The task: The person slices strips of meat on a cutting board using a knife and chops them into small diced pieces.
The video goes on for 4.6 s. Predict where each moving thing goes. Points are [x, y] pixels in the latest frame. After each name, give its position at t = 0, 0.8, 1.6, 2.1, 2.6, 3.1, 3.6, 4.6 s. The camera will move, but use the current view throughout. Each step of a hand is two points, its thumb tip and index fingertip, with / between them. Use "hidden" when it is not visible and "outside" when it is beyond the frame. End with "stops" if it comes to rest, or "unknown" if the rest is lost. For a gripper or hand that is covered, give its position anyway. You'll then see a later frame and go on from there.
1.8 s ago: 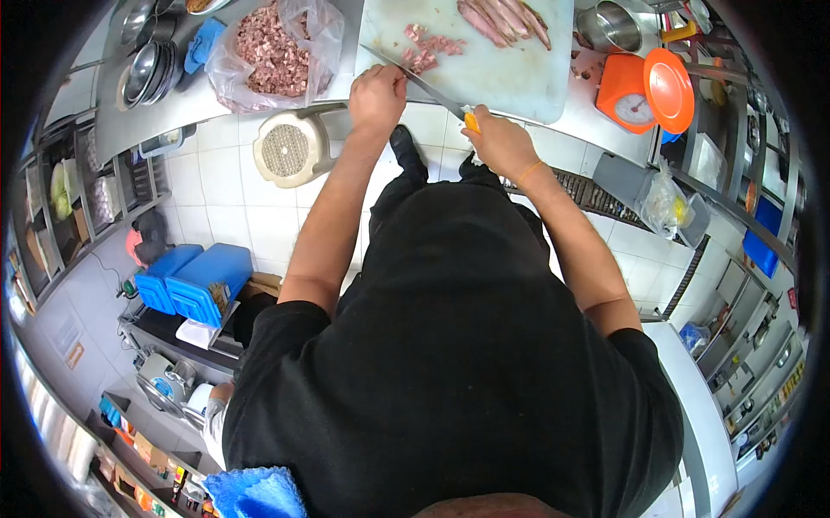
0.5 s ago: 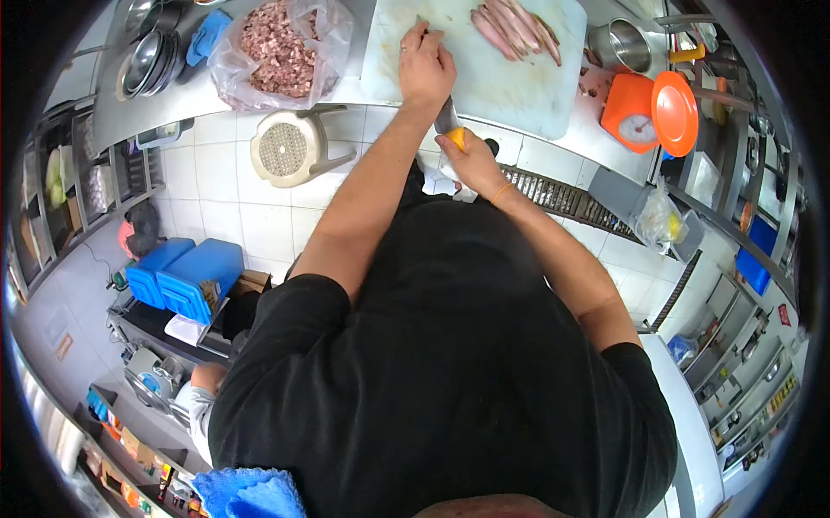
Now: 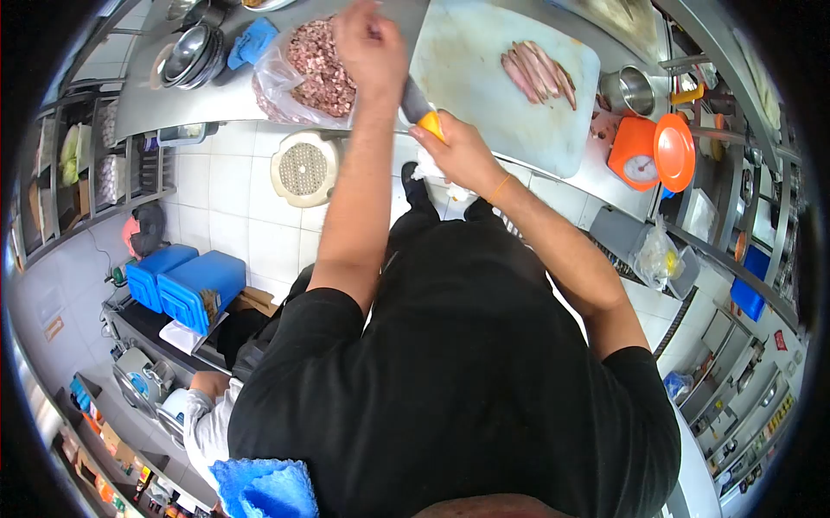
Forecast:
yellow-handled knife: [415, 104] [576, 140] [604, 158] [594, 151] [583, 147] [564, 153] [552, 135] [539, 127]
pink meat strip: [519, 79] [519, 79] [521, 82] [515, 80] [512, 82] [501, 105] [501, 97] [491, 92]
left hand: [377, 21]/[373, 7] [353, 19]/[340, 1] [516, 62]/[510, 51] [520, 73]/[508, 79] [515, 55]/[495, 51] [500, 73]/[485, 77] [499, 80]/[488, 100] [497, 106]/[492, 116]
right hand: [411, 132]/[429, 139] [566, 185]/[576, 193] [608, 201]/[614, 201] [602, 189]/[609, 189] [596, 184]/[605, 182] [586, 192]/[594, 184] [569, 171]/[578, 164] [557, 169]/[565, 163]

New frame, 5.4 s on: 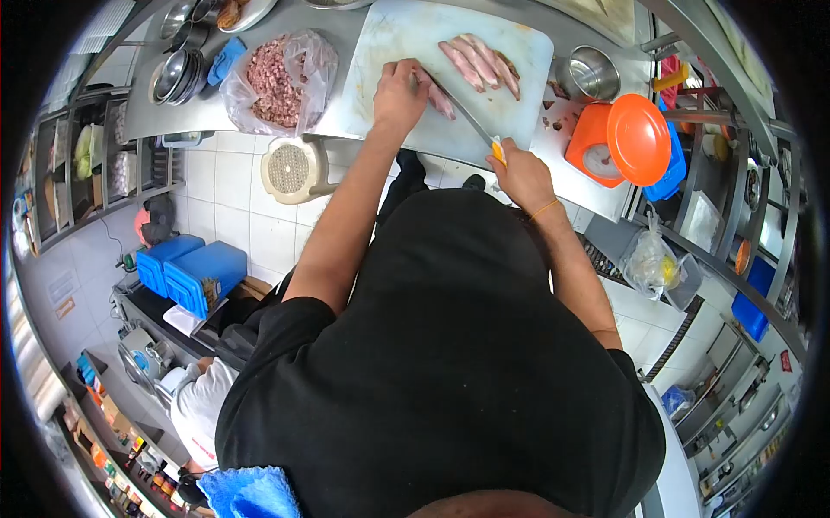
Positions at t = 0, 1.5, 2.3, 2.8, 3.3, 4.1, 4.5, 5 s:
yellow-handled knife: [469, 119] [440, 92] [445, 98] [477, 135] [491, 135] [480, 135] [473, 125] [470, 118]
left hand: [424, 83]/[416, 74] [420, 80]/[412, 70] [419, 81]/[413, 72] [420, 80]/[414, 73] [419, 96]/[416, 77] [427, 103]/[425, 83] [420, 91]/[415, 80] [419, 87]/[413, 79]
right hand: [491, 158]/[507, 152] [467, 132]/[480, 126] [472, 142]/[481, 141] [502, 181]/[514, 177] [513, 186]/[531, 182] [508, 184]/[525, 179] [501, 172]/[519, 166] [502, 164]/[517, 156]

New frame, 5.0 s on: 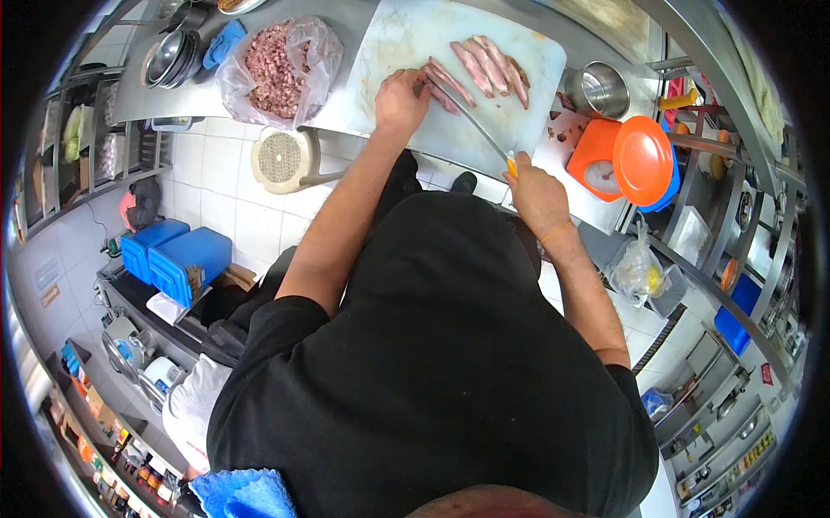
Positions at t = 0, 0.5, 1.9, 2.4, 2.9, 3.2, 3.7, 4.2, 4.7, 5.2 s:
yellow-handled knife: [479, 126] [482, 118] [471, 128] [442, 97] [477, 139] [501, 145] [505, 163] [485, 160] [497, 170] [497, 156]
pink meat strip: [445, 89] [426, 74] [426, 65] [425, 63] [459, 91] [476, 105] [462, 106] [424, 107] [399, 115] [398, 100]
left hand: [427, 87]/[421, 79] [427, 86]/[422, 78] [425, 88]/[421, 79] [423, 86]/[420, 79] [424, 86]/[420, 79] [422, 89]/[422, 76] [425, 93]/[451, 71] [435, 99]/[462, 84] [408, 103]/[421, 92] [458, 66]/[468, 45]
right hand: [507, 175]/[523, 168] [515, 165]/[531, 155] [495, 171]/[511, 163] [469, 141]/[484, 137] [500, 182]/[516, 177] [520, 193]/[537, 186] [513, 220]/[529, 220] [487, 216]/[504, 218] [493, 223]/[510, 232] [499, 208]/[518, 211]

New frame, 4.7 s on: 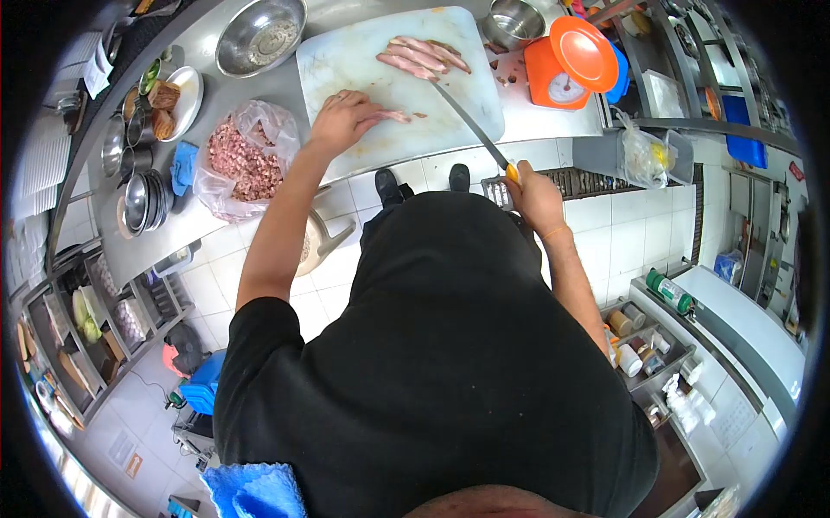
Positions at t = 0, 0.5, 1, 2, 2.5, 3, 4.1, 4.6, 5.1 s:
yellow-handled knife: [480, 133] [472, 122] [475, 122] [449, 106] [470, 116] [459, 116] [462, 118] [448, 111] [424, 98]
pink meat strip: [384, 114] [344, 113] stops
pink meat strip: [407, 66] [403, 76] [409, 88] [412, 90] [409, 90] [406, 90] [402, 87] [408, 83] [407, 81]
left hand: [374, 123]/[378, 109] [393, 70]/[390, 50] [398, 82]/[388, 67] [408, 89]/[403, 79] [405, 91]/[399, 80] [404, 91]/[399, 78] [396, 87]/[393, 78] [386, 83]/[383, 79] [385, 83]/[382, 78]
right hand: [505, 178]/[523, 177] [502, 162]/[518, 156] [503, 162]/[517, 156] [484, 143]/[495, 136] [502, 155]/[514, 148] [491, 150]/[502, 140] [498, 155]/[510, 148] [478, 144]/[492, 136] [461, 135]/[471, 131]

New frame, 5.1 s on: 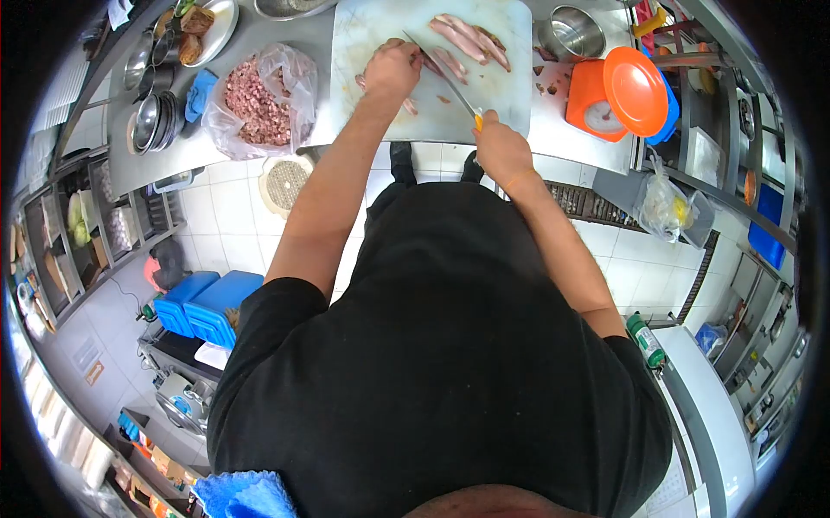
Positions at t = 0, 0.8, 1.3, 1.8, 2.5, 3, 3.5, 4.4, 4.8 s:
yellow-handled knife: [451, 85] [475, 114] [459, 95] [445, 82] [486, 101] [501, 119] [442, 107] [497, 110] [524, 126]
pink meat strip: [362, 80] [362, 80] [362, 80] [362, 80] [362, 80] [362, 80] [384, 96] [365, 84] [365, 84]
pink meat strip: [442, 62] [443, 64] [443, 64] [445, 65] [443, 67] [444, 71] [404, 85] [418, 91] [418, 91]
left hand: [417, 59]/[416, 53] [418, 60]/[416, 55] [415, 62]/[413, 54] [416, 59]/[413, 52] [415, 58]/[419, 39] [421, 85]/[431, 72] [361, 100]/[374, 73] [409, 71]/[404, 40] [452, 33]/[434, 15]
right hand: [478, 133]/[491, 132] [497, 159]/[512, 156] [484, 141]/[501, 135] [469, 124]/[482, 121] [507, 151]/[523, 145] [515, 167]/[531, 165] [471, 148]/[486, 140] [514, 159]/[531, 158] [535, 179]/[551, 182]

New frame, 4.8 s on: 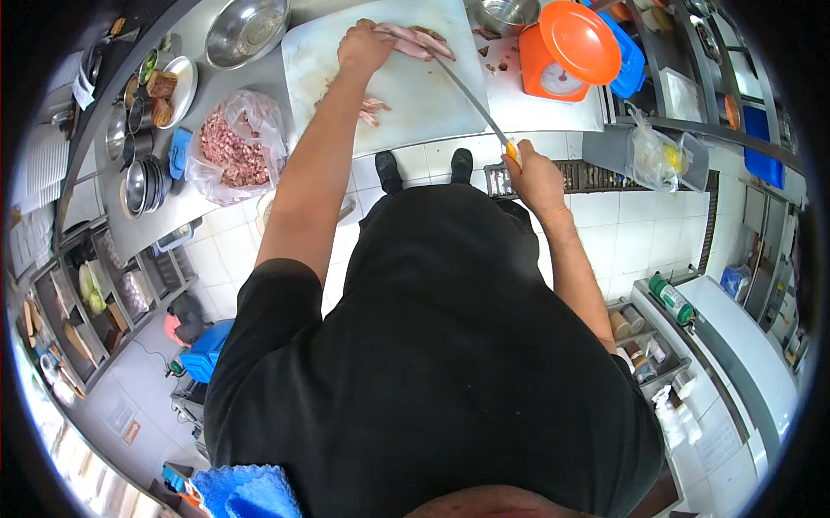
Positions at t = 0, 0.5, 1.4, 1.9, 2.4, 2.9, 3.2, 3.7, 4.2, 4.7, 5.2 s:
yellow-handled knife: [480, 107] [472, 116] [442, 114] [421, 96] [429, 109] [412, 95] [426, 103] [419, 104] [401, 93] [414, 98] [410, 100]
pink meat strip: [407, 47] [382, 77] [389, 80] [391, 81] [392, 80] [390, 78] [388, 78] [381, 79] stops
left hand: [391, 40]/[370, 27] [368, 72]/[361, 62] [389, 86]/[386, 73] [385, 83]/[383, 74] [378, 79]/[374, 70] [377, 77]/[372, 69] [374, 77]/[371, 70] [367, 75]/[363, 66] [366, 75]/[362, 66] [365, 74]/[361, 66] [359, 73]/[356, 64]
right hand: [505, 157]/[522, 156] [501, 158]/[518, 156] [473, 158]/[489, 152] [451, 133]/[467, 127] [460, 150]/[477, 142] [444, 136]/[459, 129] [457, 143]/[473, 135] [450, 143]/[467, 135] [434, 133]/[449, 127] [445, 136]/[461, 129] [442, 140]/[458, 132]

